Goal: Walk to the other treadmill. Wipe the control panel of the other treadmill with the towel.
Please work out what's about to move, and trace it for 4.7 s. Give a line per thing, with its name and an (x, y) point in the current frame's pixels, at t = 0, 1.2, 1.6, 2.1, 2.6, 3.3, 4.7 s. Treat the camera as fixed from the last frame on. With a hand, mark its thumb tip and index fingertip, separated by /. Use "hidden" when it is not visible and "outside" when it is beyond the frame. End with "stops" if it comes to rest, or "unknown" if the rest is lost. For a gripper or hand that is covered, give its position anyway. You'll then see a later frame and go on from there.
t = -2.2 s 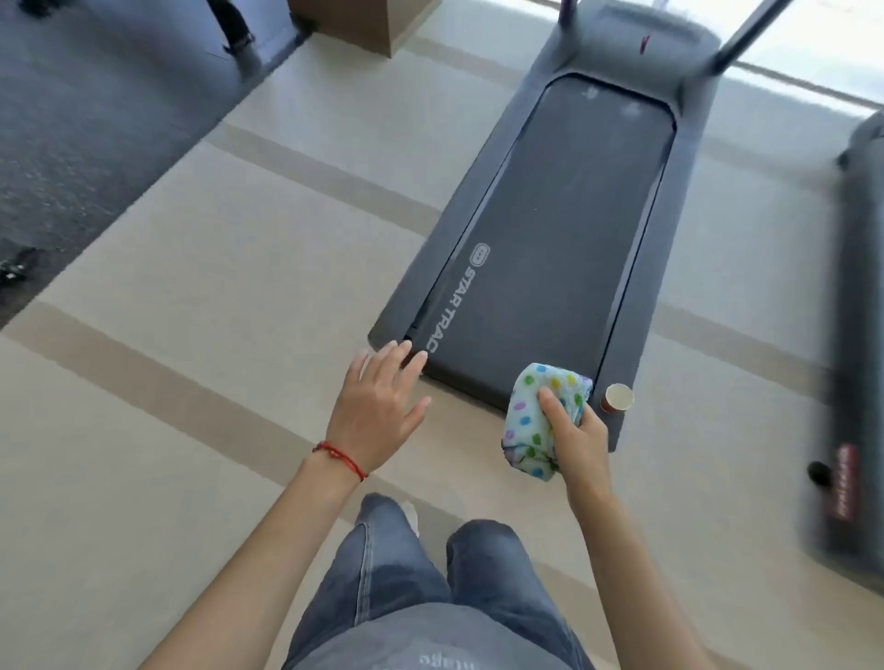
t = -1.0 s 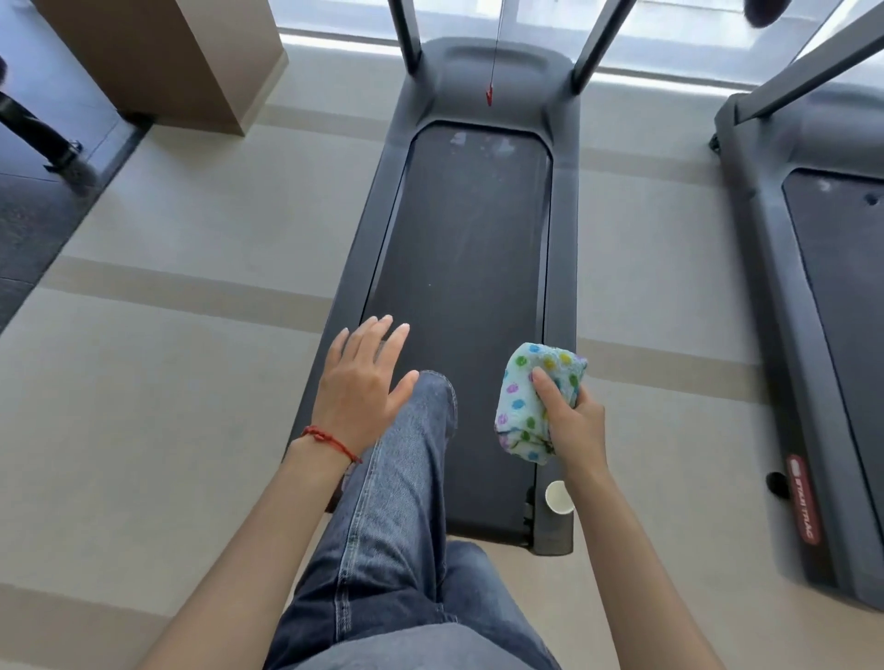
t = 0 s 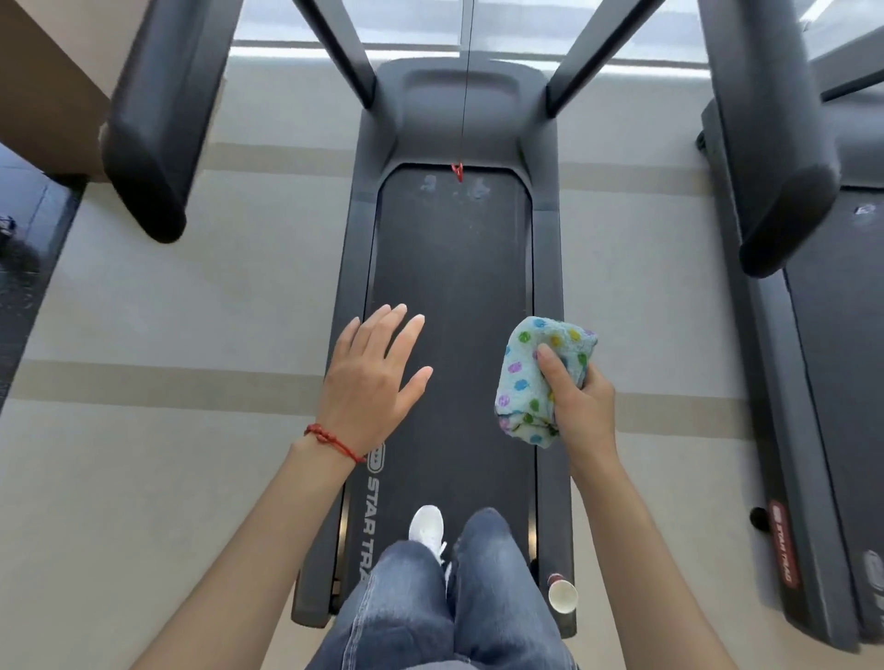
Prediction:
light blue polka-dot towel: (539, 378) outside outside outside outside outside outside
left hand: (422, 357)/(412, 317) outside outside outside outside outside outside
right hand: (540, 347)/(540, 345) outside outside outside outside outside outside

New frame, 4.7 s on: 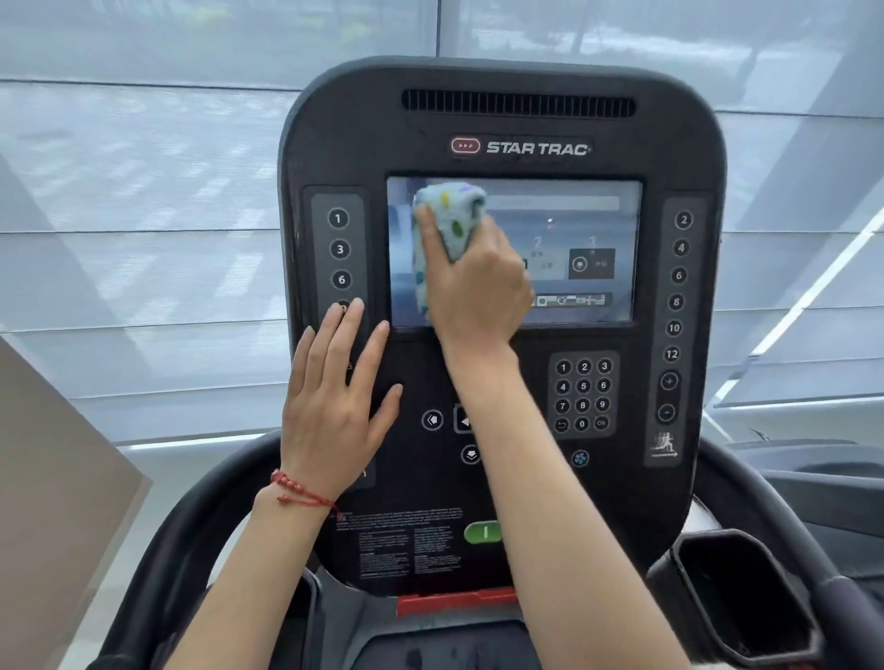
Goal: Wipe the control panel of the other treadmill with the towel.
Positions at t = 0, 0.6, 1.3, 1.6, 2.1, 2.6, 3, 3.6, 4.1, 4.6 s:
light blue polka-dot towel: (445, 232) (603, 256) (421, 266) (384, 281) (338, 181) (341, 377) (557, 361) (380, 430) (502, 447) (449, 495)
left hand: (390, 368)/(376, 316) (395, 372)/(379, 321) (388, 381)/(372, 328) (350, 410)/(332, 358) (343, 439)/(321, 386) (335, 465)/(316, 413) (342, 444)/(329, 393) (340, 477)/(330, 425) (341, 496)/(331, 443) (356, 516)/(344, 465)
right hand: (422, 210)/(455, 246) (592, 224)/(612, 265) (403, 252)/(435, 285) (365, 254)/(401, 284) (314, 166)/(370, 192) (323, 359)/(377, 380) (544, 331)/(572, 361) (376, 415)/(416, 433) (498, 425)/(516, 457) (446, 470)/(479, 497)

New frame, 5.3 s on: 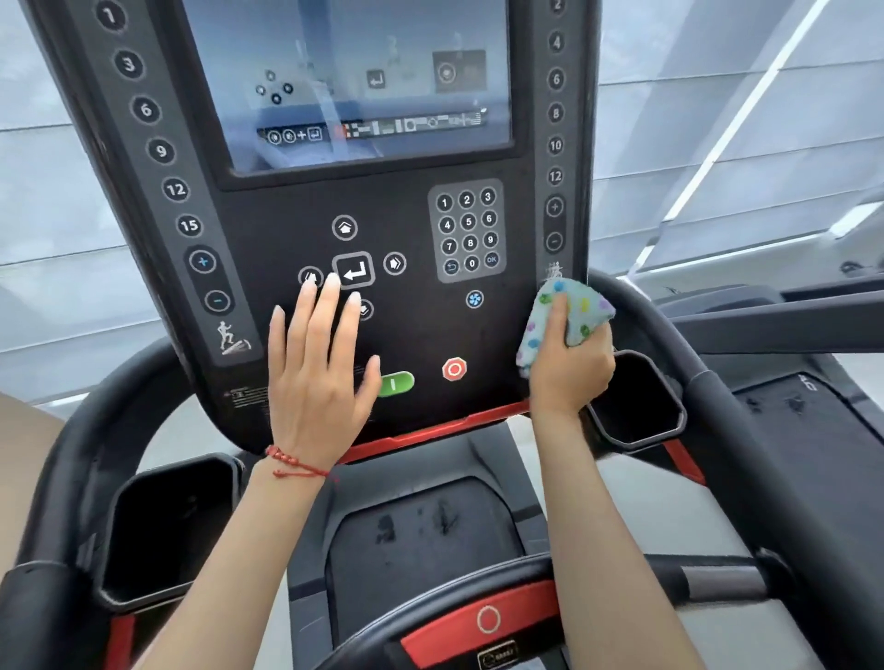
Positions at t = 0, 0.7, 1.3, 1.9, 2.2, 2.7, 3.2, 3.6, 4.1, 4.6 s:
light blue polka-dot towel: (559, 318) (587, 230) (481, 200) (569, 136) outside (552, 183) (553, 275) (577, 357) (702, 505) outside
left hand: (362, 341)/(343, 291) (361, 329)/(340, 280) (396, 280)/(377, 229) (402, 273)/(384, 220) (417, 253)/(397, 199) (416, 254)/(397, 202) (416, 307)/(398, 254) (442, 353)/(430, 302) (548, 446)/(560, 389) outside/(869, 626)
right hand: (566, 294)/(581, 313) (589, 193)/(604, 226) (471, 172)/(502, 208) (562, 94)/(574, 142) outside (538, 152)/(561, 193) (546, 244)/(555, 264) (576, 319)/(578, 337) (727, 467)/(717, 476) outside

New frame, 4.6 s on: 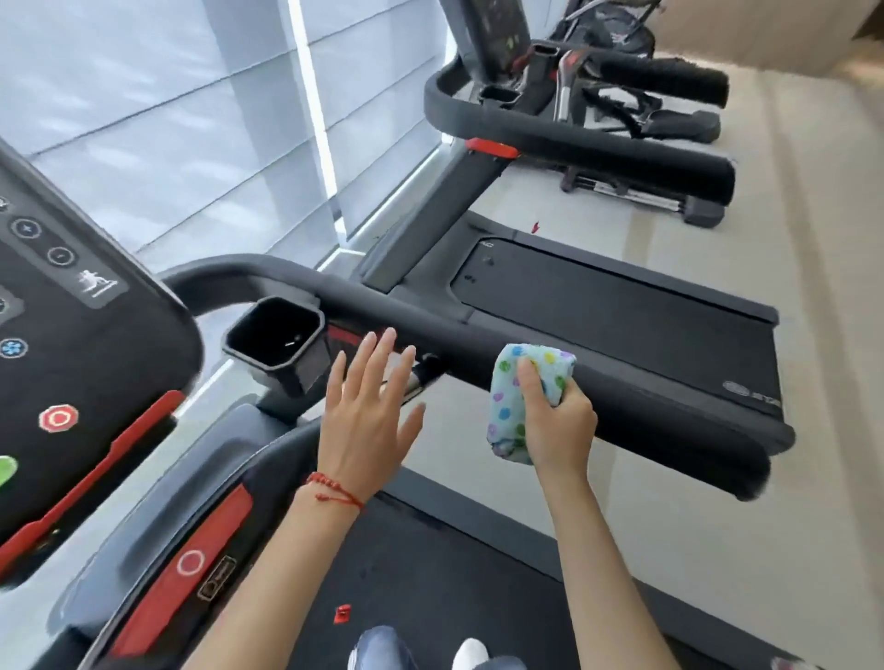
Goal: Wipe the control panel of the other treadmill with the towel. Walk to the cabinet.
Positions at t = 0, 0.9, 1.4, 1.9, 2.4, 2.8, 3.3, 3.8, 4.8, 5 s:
light blue polka-dot towel: (524, 395) outside outside outside outside hidden hidden outside outside outside
left hand: (417, 397)/(406, 350) (818, 527)/(844, 490) outside outside outside outside outside outside outside outside
right hand: (526, 361)/(526, 378) outside outside outside outside unknown

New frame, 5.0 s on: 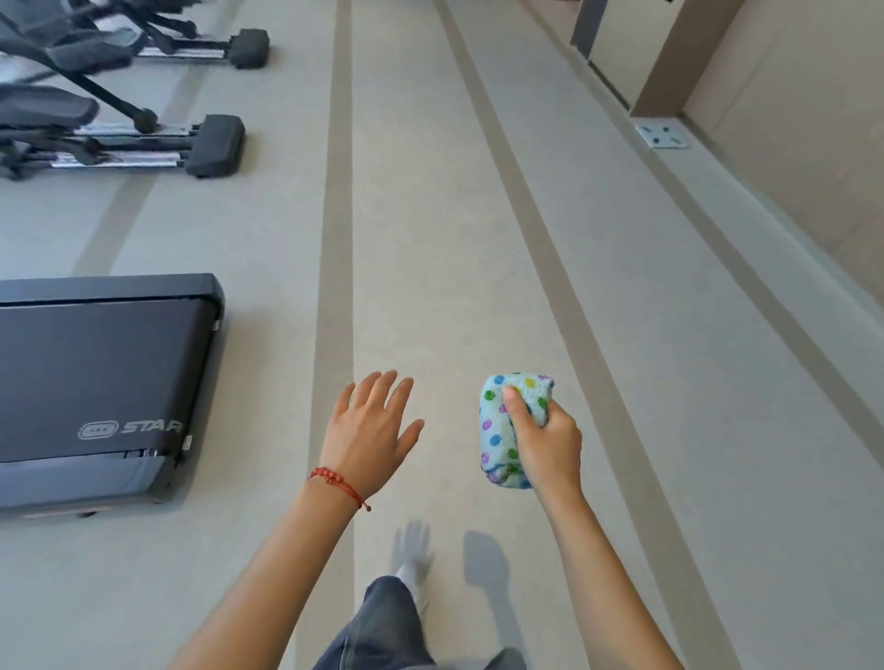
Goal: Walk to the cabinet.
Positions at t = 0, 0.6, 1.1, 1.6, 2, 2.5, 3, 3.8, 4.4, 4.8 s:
light blue polka-dot towel: (511, 427) (468, 195) (444, 105) (423, 38) (426, 7) outside outside outside outside outside
left hand: (416, 416)/(399, 394) (406, 201)/(392, 201) (396, 109)/(384, 109) (381, 55)/(374, 41) (392, 21)/(384, 14) outside outside outside outside outside
right hand: (509, 383)/(510, 407) (465, 173)/(467, 185) (440, 88)/(442, 97) (421, 25)/(422, 33) outside/(426, 4) outside outside outside outside outside

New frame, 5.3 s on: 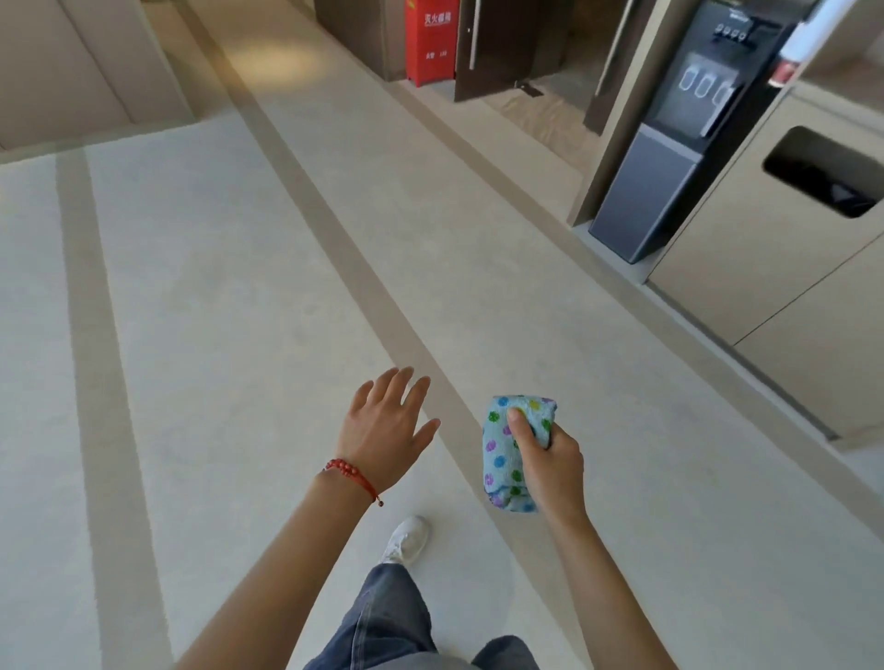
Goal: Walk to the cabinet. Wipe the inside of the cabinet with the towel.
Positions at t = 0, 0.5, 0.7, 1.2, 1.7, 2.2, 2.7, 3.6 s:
light blue polka-dot towel: (515, 450) (585, 359) (638, 352) (767, 279) (813, 201) (861, 162) outside outside
left hand: (432, 420)/(416, 389) (512, 325)/(519, 292) (582, 297)/(575, 289) (713, 237)/(698, 234) (775, 168)/(757, 172) (822, 134)/(808, 138) (883, 114)/(871, 113) outside/(873, 115)
right hand: (513, 408)/(512, 424) (599, 329)/(590, 346) (657, 325)/(643, 344) (784, 258)/(770, 274) (832, 183)/(819, 198) (878, 147)/(867, 159) outside outside

